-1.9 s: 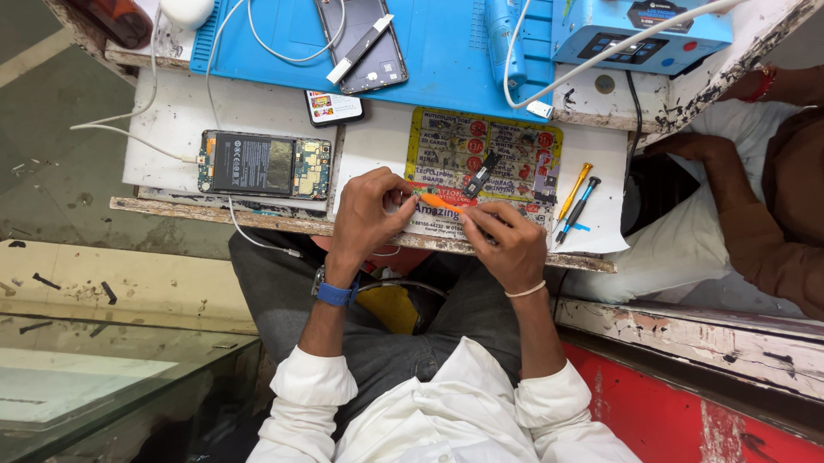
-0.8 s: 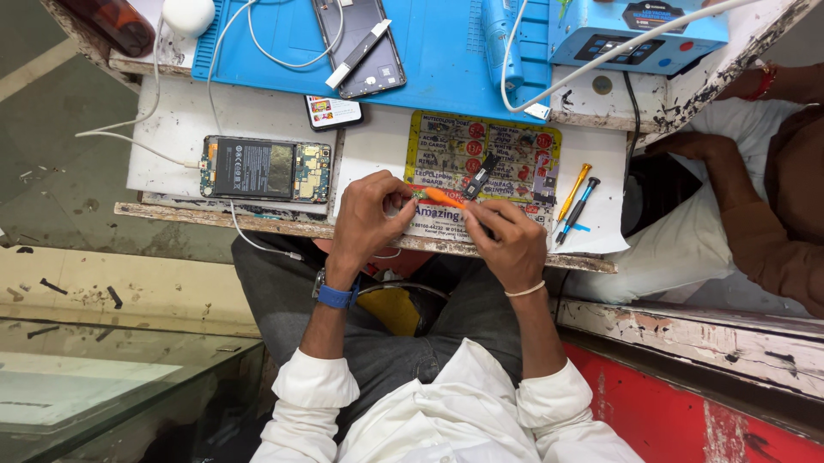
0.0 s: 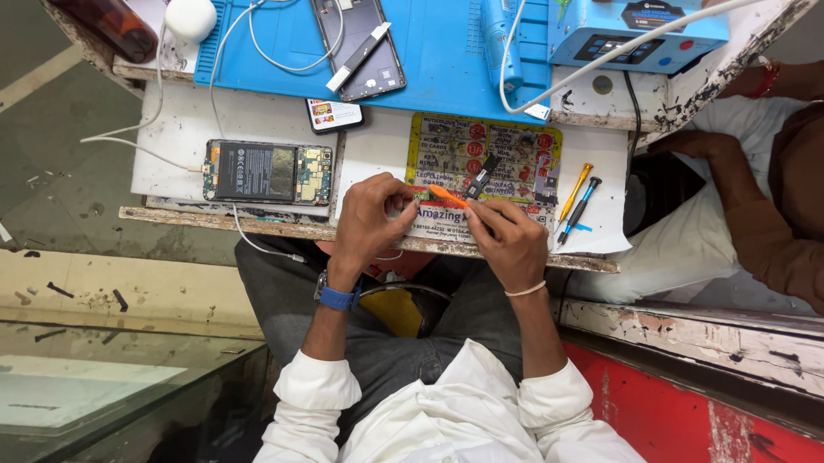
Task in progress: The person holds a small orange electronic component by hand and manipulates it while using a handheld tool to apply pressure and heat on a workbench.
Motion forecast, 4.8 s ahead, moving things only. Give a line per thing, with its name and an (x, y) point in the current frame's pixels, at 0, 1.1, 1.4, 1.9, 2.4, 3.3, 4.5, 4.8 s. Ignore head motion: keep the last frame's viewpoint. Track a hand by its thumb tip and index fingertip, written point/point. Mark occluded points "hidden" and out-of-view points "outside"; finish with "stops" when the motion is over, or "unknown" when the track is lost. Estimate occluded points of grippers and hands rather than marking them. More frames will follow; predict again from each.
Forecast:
orange and blue brush tool: (460, 202) (459, 204) (459, 200) (455, 210) (454, 219) (445, 223) (450, 218) (464, 216)
right hand: (469, 212)/(472, 202) (469, 213)/(472, 203) (470, 208)/(474, 202) (465, 217)/(468, 210) (460, 222)/(462, 213) (455, 230)/(457, 220) (456, 224)/(460, 213) (470, 222)/(472, 213)

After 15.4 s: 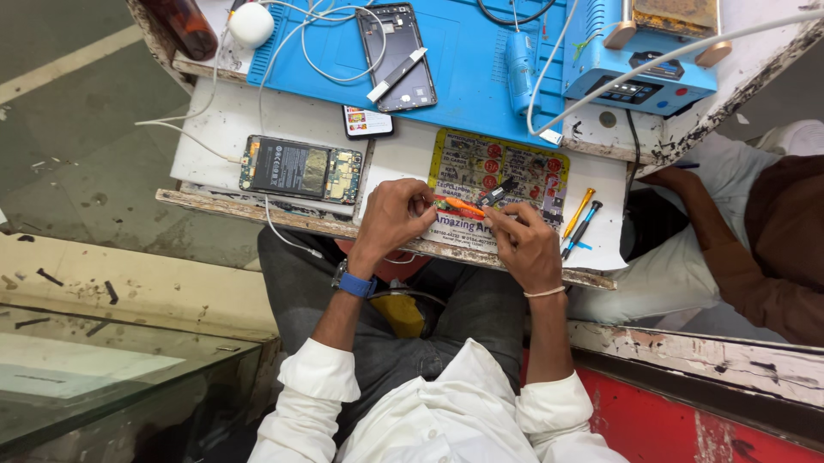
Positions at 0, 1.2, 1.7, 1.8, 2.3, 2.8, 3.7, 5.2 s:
right hand: (490, 222)/(487, 209) (477, 225)/(473, 212) (475, 225)/(478, 212) (473, 227)/(475, 215) (473, 226)/(474, 217) (479, 223)/(480, 214) stops

